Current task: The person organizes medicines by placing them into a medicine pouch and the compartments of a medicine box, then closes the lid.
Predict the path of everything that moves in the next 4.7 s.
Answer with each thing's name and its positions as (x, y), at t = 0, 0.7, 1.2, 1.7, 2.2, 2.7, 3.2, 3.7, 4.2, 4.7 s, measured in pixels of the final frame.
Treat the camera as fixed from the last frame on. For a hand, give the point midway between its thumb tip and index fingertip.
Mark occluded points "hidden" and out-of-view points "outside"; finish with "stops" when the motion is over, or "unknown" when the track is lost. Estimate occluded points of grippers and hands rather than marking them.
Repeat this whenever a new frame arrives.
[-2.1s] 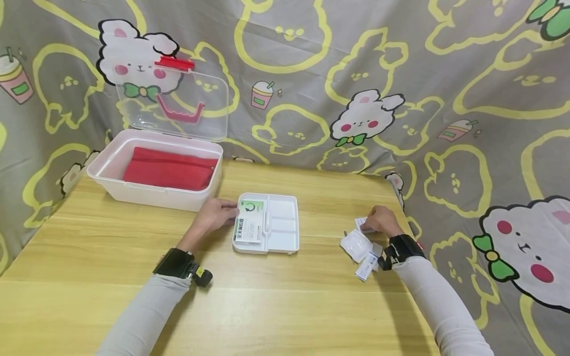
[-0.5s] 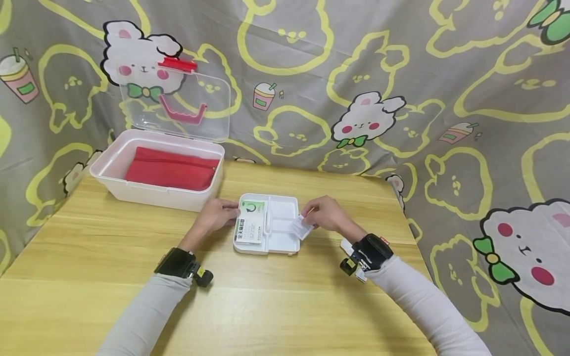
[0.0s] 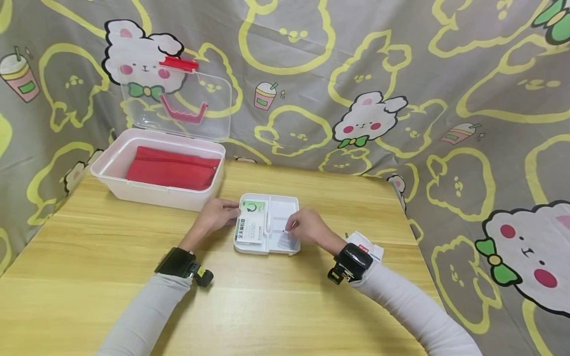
white gauze packet: (360, 241) (360, 241) (360, 241) (360, 241) (360, 241) (360, 241) (360, 241) (356, 245) (343, 230) (315, 209)
right hand: (290, 236) (286, 237) (288, 236) (288, 231) (319, 214) (355, 223) (363, 239) (364, 241) (353, 225) (328, 206)

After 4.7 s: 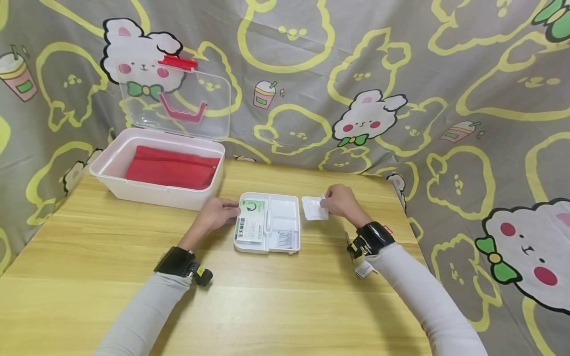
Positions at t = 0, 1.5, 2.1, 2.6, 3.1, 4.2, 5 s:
white gauze packet: (314, 208) (283, 215) (279, 215) (277, 210) (278, 208) (283, 208) (283, 208)
right hand: (328, 205) (286, 196) (283, 202) (281, 205) (282, 202) (368, 226) (383, 258)

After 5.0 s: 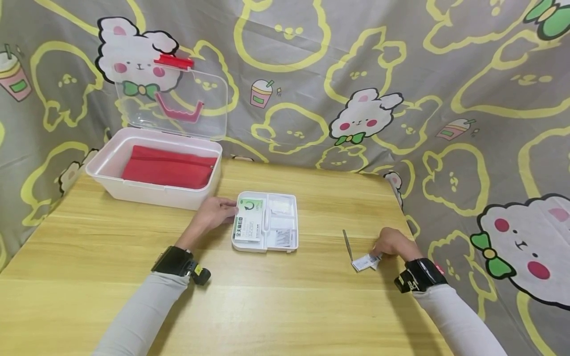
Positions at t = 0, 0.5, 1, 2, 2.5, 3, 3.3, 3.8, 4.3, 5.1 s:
wrapped adhesive bandage: (363, 262) (362, 263) (359, 252) (331, 214) (307, 209) (290, 220) (284, 221) stops
right hand: (380, 255) (377, 258) (372, 244) (346, 206) (320, 202) (304, 212) (298, 216) (295, 220) (294, 217) (339, 209)

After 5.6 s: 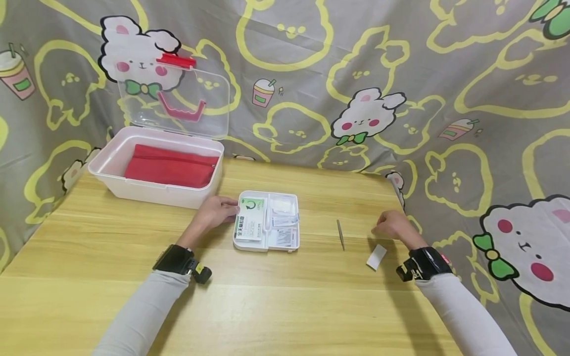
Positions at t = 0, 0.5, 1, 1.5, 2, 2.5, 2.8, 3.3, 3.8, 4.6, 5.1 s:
wrapped adhesive bandage: (376, 257) (376, 256) (375, 256) (370, 254) (357, 245) (332, 209) (313, 200) (290, 211) (284, 220) (288, 220) (288, 220)
right hand: (379, 231) (386, 246) (386, 247) (385, 248) (371, 234) (346, 201) (326, 194) (303, 206) (299, 215) (306, 206) (338, 223)

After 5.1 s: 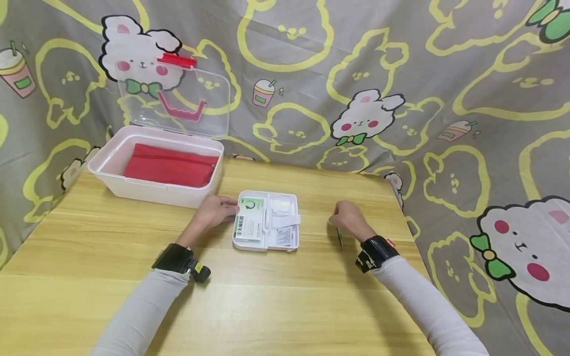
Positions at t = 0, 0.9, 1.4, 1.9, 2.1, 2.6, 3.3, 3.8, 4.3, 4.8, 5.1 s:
metal tweezers: (339, 236) (343, 240) (318, 217) (269, 214) (259, 221) (251, 225) (253, 225) (254, 227) stops
right hand: (337, 223) (345, 234) (319, 212) (270, 215) (260, 221) (249, 230) (256, 222) (255, 219) (256, 218) (256, 217) (260, 208)

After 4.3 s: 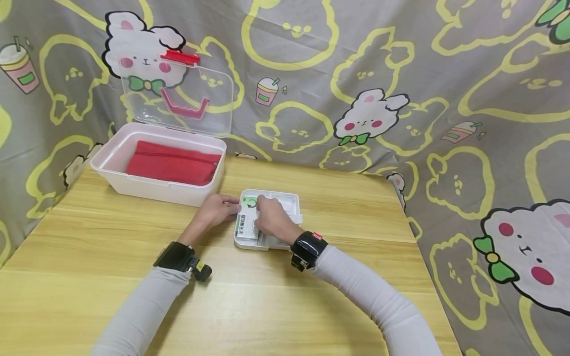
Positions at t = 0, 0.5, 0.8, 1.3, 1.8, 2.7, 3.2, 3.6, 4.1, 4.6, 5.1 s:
white compartment tray: (268, 221) (268, 221) (268, 221) (268, 221) (268, 221) (268, 221) (268, 221) (270, 220) (266, 219) (267, 218) (270, 203)
left hand: (238, 206) (238, 206) (239, 206) (239, 206) (239, 203) (254, 181) (266, 215) (265, 214) (265, 213) (266, 212) (267, 195)
right hand: (258, 217) (258, 216) (262, 208) (288, 198) (283, 212) (274, 210) (274, 211) (274, 212) (275, 213) (274, 214) (285, 200)

